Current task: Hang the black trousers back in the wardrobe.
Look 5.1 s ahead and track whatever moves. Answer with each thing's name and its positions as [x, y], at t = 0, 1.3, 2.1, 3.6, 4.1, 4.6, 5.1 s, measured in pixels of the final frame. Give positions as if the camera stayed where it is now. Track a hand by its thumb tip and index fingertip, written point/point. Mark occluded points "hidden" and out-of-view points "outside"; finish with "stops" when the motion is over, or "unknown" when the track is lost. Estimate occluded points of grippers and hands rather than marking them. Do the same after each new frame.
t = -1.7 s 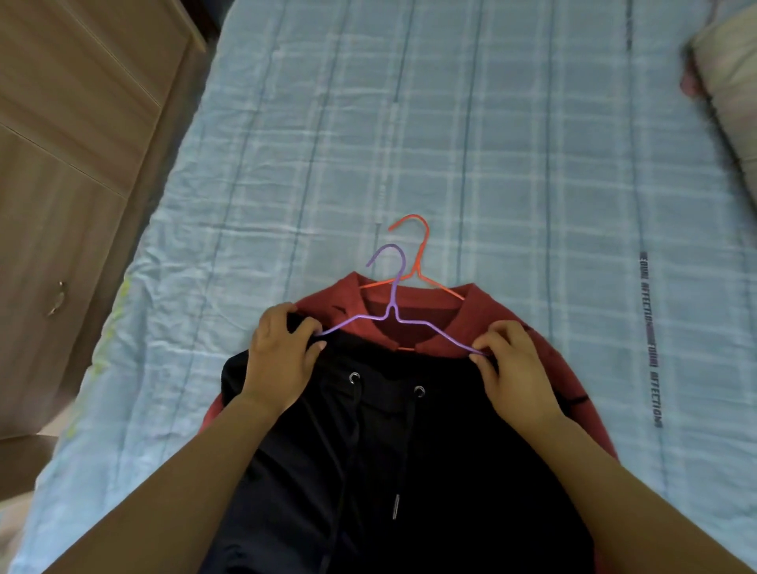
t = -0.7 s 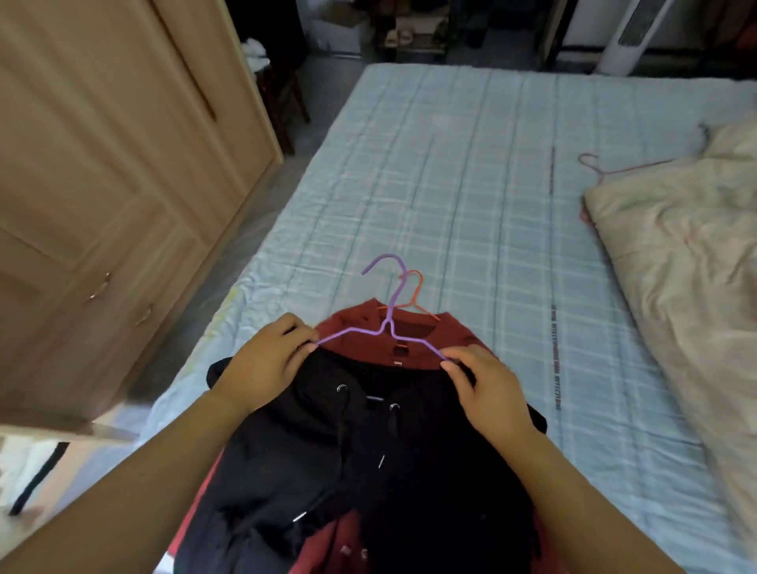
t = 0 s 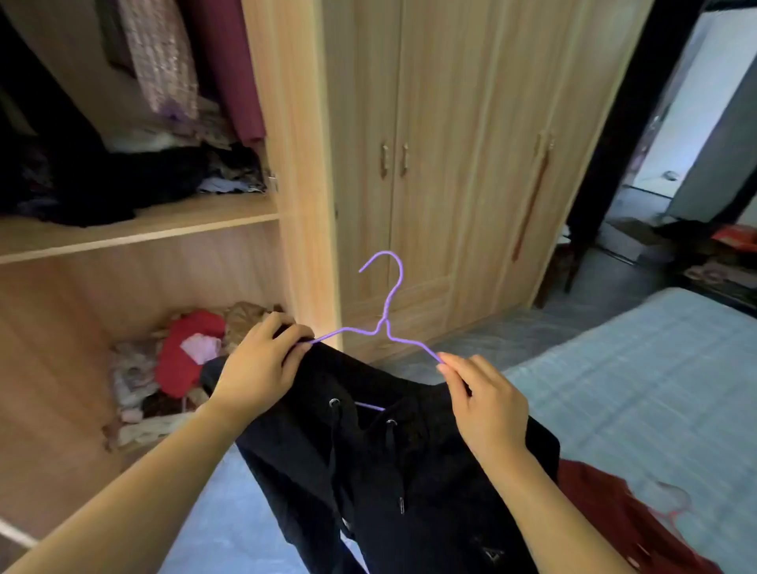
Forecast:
black trousers on purple hanger: [396, 479] [83, 98] [112, 62] outside outside outside outside
left hand: [309, 341]/[311, 336] outside outside outside outside outside outside
right hand: [446, 361]/[441, 357] [125, 18]/outside outside outside outside outside outside

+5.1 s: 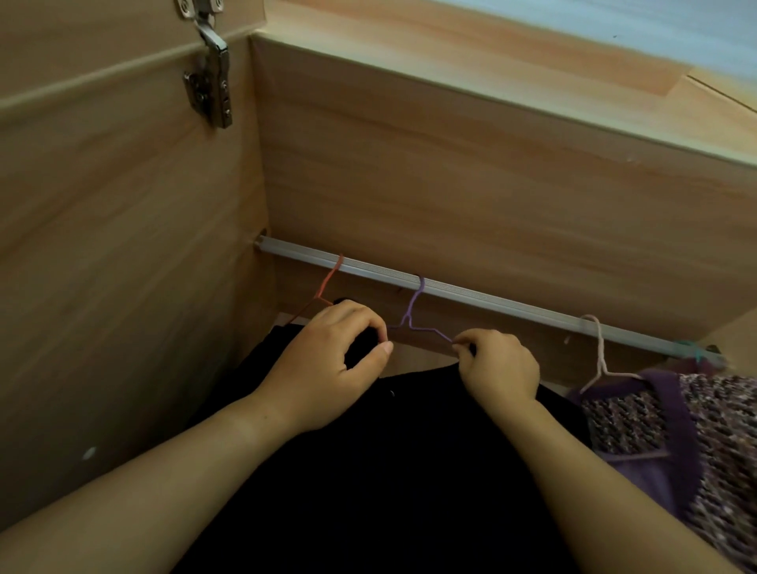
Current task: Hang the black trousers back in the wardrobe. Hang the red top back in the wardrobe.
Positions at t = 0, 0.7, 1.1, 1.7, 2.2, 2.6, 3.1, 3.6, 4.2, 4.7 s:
black trousers on purple hanger: [390, 485] [457, 529] outside hidden hidden hidden hidden hidden hidden hidden
left hand: [388, 341]/[388, 344] [389, 339]/[394, 335] [405, 403]/[403, 347] outside unknown
right hand: [459, 337]/[454, 333] [529, 365]/[522, 350] [534, 412]/[573, 353] unknown

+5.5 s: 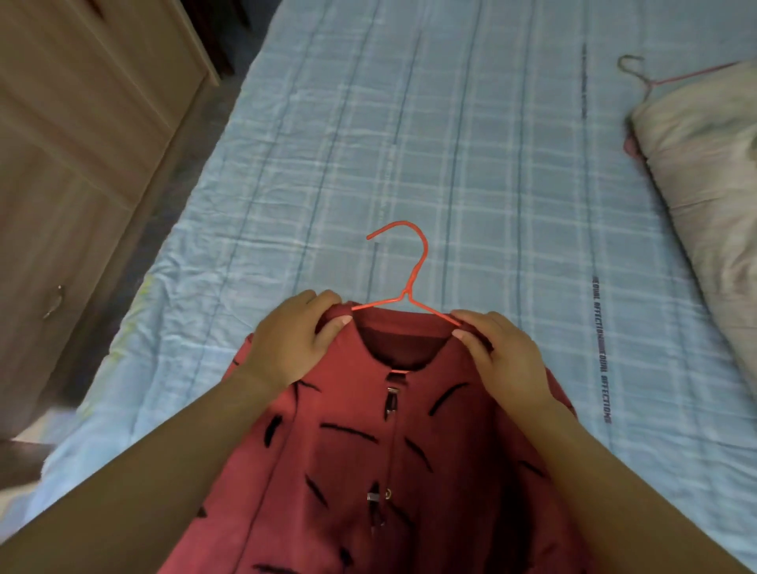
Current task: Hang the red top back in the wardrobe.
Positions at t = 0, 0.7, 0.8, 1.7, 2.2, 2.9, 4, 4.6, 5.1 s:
red patterned top on orange hanger: [384, 467] outside outside hidden hidden hidden hidden hidden hidden

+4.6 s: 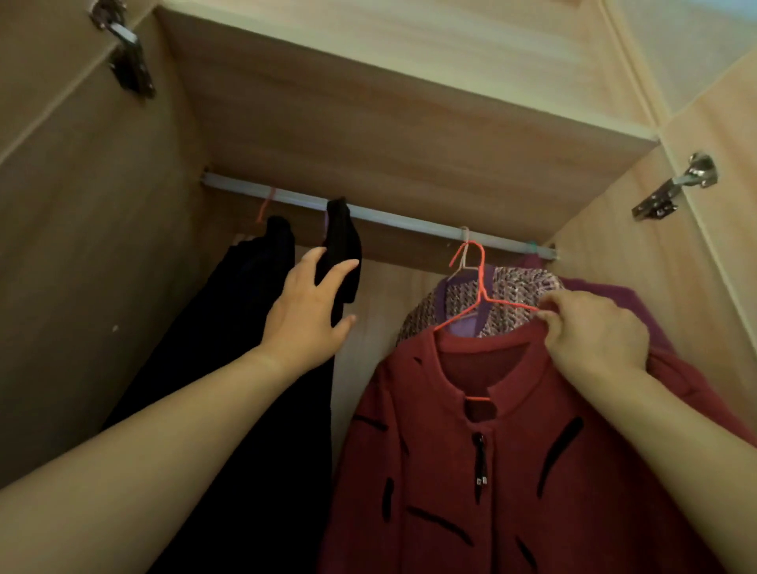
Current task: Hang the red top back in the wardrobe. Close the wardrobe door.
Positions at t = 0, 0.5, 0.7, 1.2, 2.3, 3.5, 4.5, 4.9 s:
black trousers on purple hanger: [284, 414] [299, 358] [324, 352] [344, 341] [338, 352] [339, 466] outside outside
red patterned top on orange hanger: [485, 473] [449, 387] [452, 364] [457, 341] [444, 354] [445, 418] [488, 552] [488, 552]
left hand: [353, 312]/[351, 256] [384, 232]/[387, 201] [396, 238]/[394, 232] [388, 258]/[394, 253] [387, 268]/[393, 263] [396, 369]/[394, 318] outside unknown
right hand: [543, 307]/[540, 301] [500, 251]/[499, 248] [481, 247]/[483, 246] [469, 241]/[469, 231] [449, 266]/[452, 256] [465, 399]/[507, 358] outside unknown

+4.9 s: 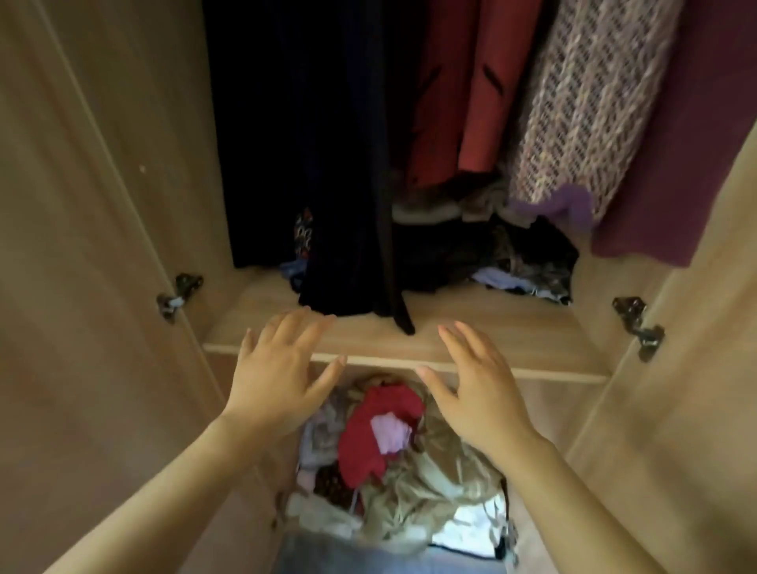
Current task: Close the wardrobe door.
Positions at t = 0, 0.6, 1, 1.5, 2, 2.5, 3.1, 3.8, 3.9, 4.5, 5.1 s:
wooden wardrobe door with brass handle: [71, 343] [71, 343] [71, 343] [71, 343] outside outside [196, 307] [259, 239] [261, 233] [258, 257] outside
left hand: [343, 357]/[330, 322] outside outside outside outside outside/[8, 430] [285, 375]/[291, 332] [331, 318]/[331, 285] [333, 311]/[334, 280] [337, 358]/[355, 318] outside/[729, 572]
right hand: [422, 360]/[437, 319] outside/[293, 559] outside outside outside outside [330, 420]/[360, 384] [359, 324]/[394, 303] [362, 317]/[394, 296] [381, 357]/[417, 339] outside

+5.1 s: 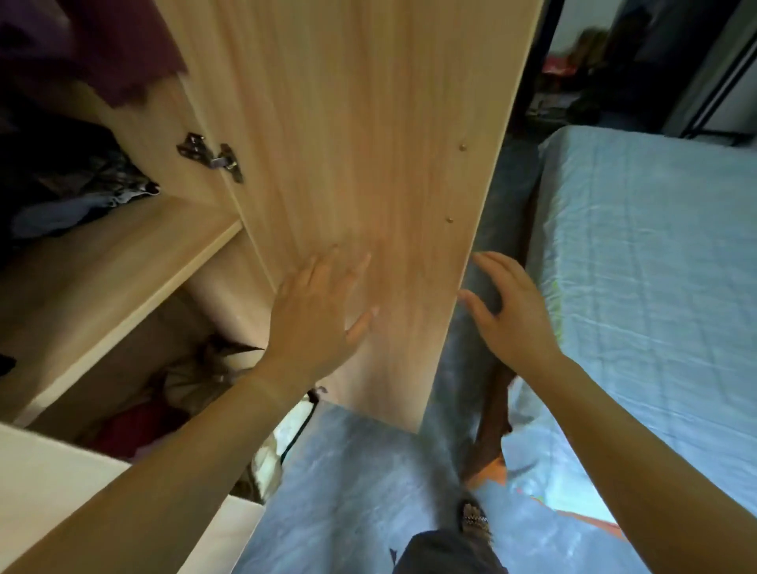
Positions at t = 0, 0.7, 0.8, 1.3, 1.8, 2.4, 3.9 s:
wooden wardrobe door with brass handle: [367, 166] [326, 161] [323, 168] [306, 210] [226, 270] [123, 249] [78, 232]
left hand: [373, 308]/[363, 251] [483, 184]/[433, 124] [485, 186]/[432, 125] [434, 266]/[383, 194] [228, 370]/[55, 295] outside [14, 279]/outside
right hand: [461, 290]/[476, 255] [473, 248]/[460, 232] [472, 254]/[460, 236] [437, 332]/[414, 303] [291, 414]/[278, 373] [117, 350]/[85, 247] [96, 299]/[76, 221]

